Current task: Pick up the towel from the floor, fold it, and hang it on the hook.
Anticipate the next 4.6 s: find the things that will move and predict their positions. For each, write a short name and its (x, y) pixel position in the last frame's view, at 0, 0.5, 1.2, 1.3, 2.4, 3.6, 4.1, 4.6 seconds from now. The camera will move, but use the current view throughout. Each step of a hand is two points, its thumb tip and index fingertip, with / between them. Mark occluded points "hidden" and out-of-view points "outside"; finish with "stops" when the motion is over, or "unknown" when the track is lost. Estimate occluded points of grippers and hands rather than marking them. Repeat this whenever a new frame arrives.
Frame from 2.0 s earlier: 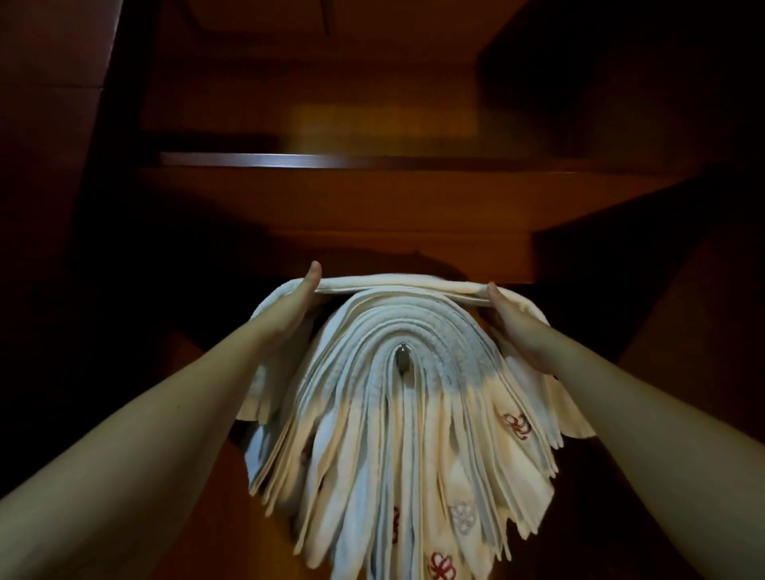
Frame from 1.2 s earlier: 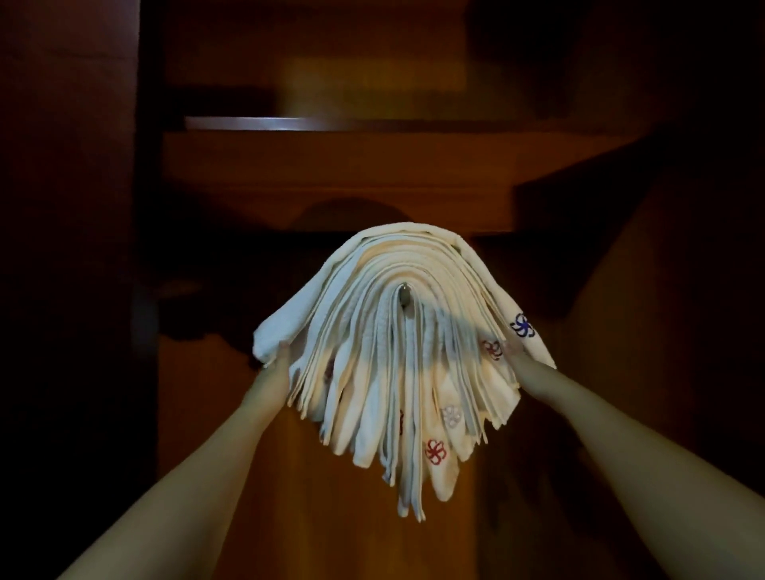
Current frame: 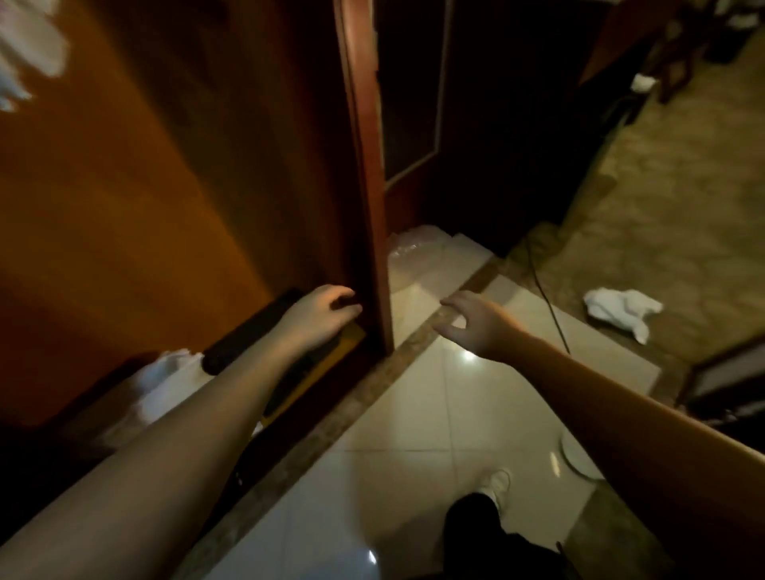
white towel with red flower: (622, 310) (622, 310) (622, 310) (622, 310) (629, 304) (647, 214) (630, 165) (578, 167)
left hand: (361, 301)/(355, 288) (539, 295)/(527, 292) (592, 251)/(586, 254) (600, 247)/(592, 250) (626, 307)/(626, 313) (613, 183)/(617, 183) (584, 105)/(585, 108) (520, 62)/(519, 66)
right hand: (430, 325)/(443, 306) (582, 323)/(585, 324) (643, 297)/(648, 310) (646, 290)/(650, 303) (626, 311)/(633, 315) (723, 210)/(715, 220) (752, 141)/(741, 154) (747, 78)/(728, 94)

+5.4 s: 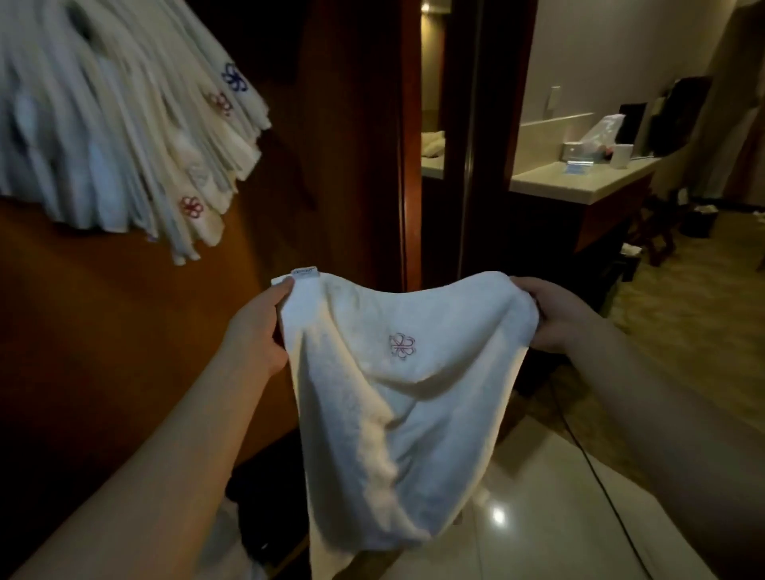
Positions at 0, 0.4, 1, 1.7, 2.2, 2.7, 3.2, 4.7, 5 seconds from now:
white towel with red flower: (394, 413) (305, 503) (319, 524) (352, 445) (309, 454) (285, 470) (285, 444) (280, 527) (301, 546)
left hand: (298, 281)/(301, 290) (231, 325)/(252, 324) (271, 345)/(293, 324) (242, 368)/(233, 372) (164, 293)/(177, 227) (142, 297)/(156, 288) (24, 212)/(83, 240) (151, 345)/(186, 358) (196, 431)/(226, 451)
right hand: (502, 285)/(487, 290) (383, 305)/(359, 320) (276, 309)/(249, 302) (334, 228)/(310, 239) (353, 256)/(343, 257) (332, 250)/(323, 259) (340, 165)/(311, 171) (321, 325)/(300, 326) (324, 390)/(312, 399)

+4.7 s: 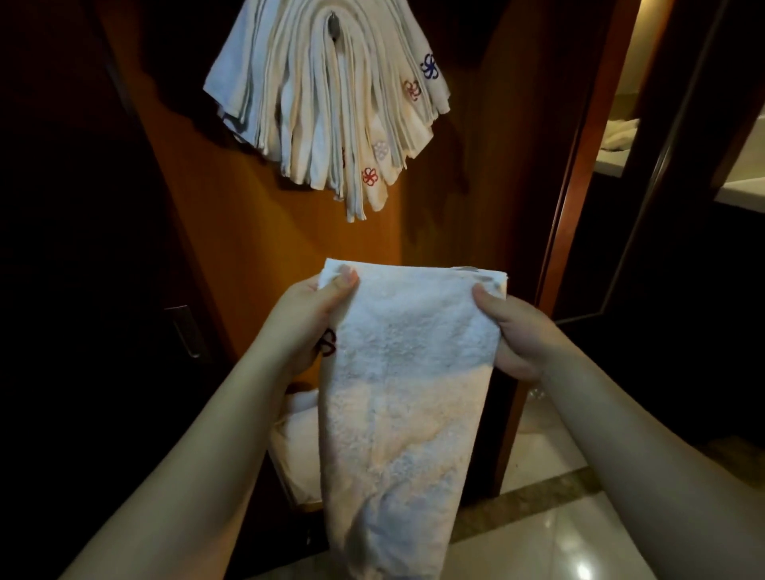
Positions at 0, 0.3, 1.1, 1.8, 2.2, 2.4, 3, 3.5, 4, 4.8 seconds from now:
white towel with red flower: (402, 425) (409, 449) (405, 470) (433, 386) (431, 408) (407, 405) (389, 348) (390, 347) (404, 344) (405, 414)
left hand: (352, 267)/(367, 284) (359, 339)/(373, 361) (399, 366)/(411, 339) (413, 279)/(413, 256) (424, 285)/(434, 285) (401, 243)/(404, 241) (366, 146)/(373, 147) (354, 121)/(357, 131) (315, 124)/(322, 137) (339, 238)/(331, 249)
right hand: (466, 287)/(445, 286) (452, 343)/(440, 349) (411, 361)/(397, 343) (465, 224)/(418, 250) (485, 241)/(429, 260) (452, 320)/(422, 319) (407, 354)/(395, 327) (421, 330)/(395, 327) (436, 322)/(432, 333) (447, 432)/(397, 415)

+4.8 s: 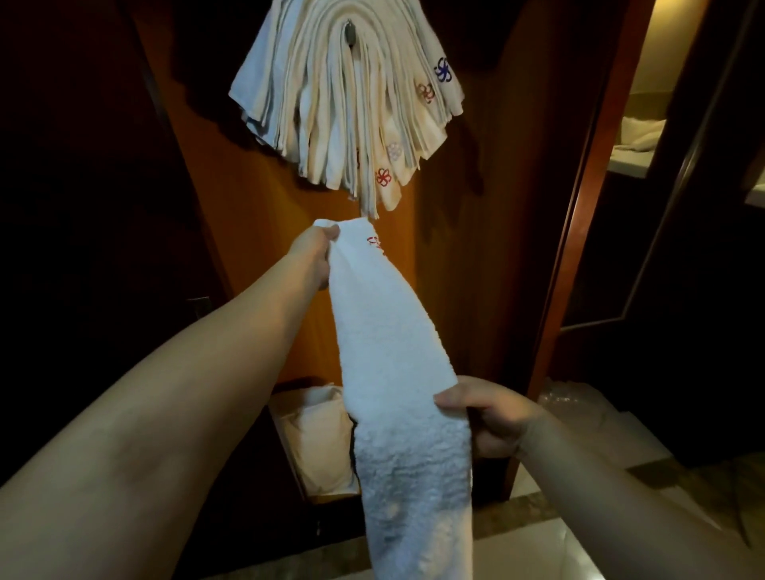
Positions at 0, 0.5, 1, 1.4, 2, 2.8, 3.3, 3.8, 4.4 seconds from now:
white towel with red flower: (404, 401) (408, 364) (436, 255) (473, 251) (449, 247) (432, 259) (441, 248) (441, 264) (433, 215)
left hand: (349, 234)/(341, 245) (358, 274)/(372, 305) (441, 320)/(404, 272) (353, 331)/(355, 319) (289, 272)/(284, 258) (265, 295)/(273, 280) (273, 307)/(280, 290) (265, 318)/(272, 320) (336, 366)/(331, 340)
right hand: (436, 412)/(394, 399) (424, 323)/(399, 324) (440, 231)/(426, 247) (519, 200)/(509, 225) (549, 203)/(550, 215) (539, 219)/(539, 222) (542, 205)/(525, 209) (545, 216)/(535, 228) (496, 174)/(474, 184)

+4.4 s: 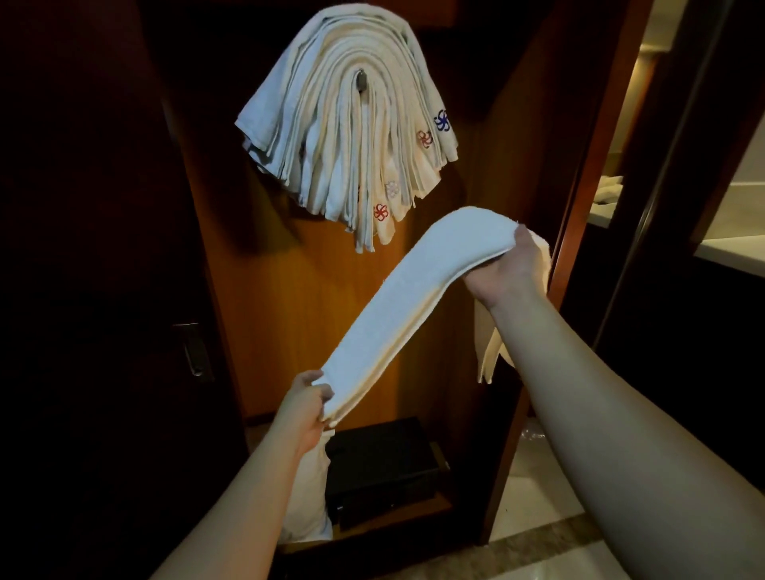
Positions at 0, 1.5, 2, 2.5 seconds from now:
white towel with red flower: (440, 254) (359, 56) (355, 23) outside
left hand: (334, 400)/(329, 373) (281, 38)/(290, 59) unknown
right hand: (503, 220)/(481, 227) (439, 47)/(439, 66) unknown

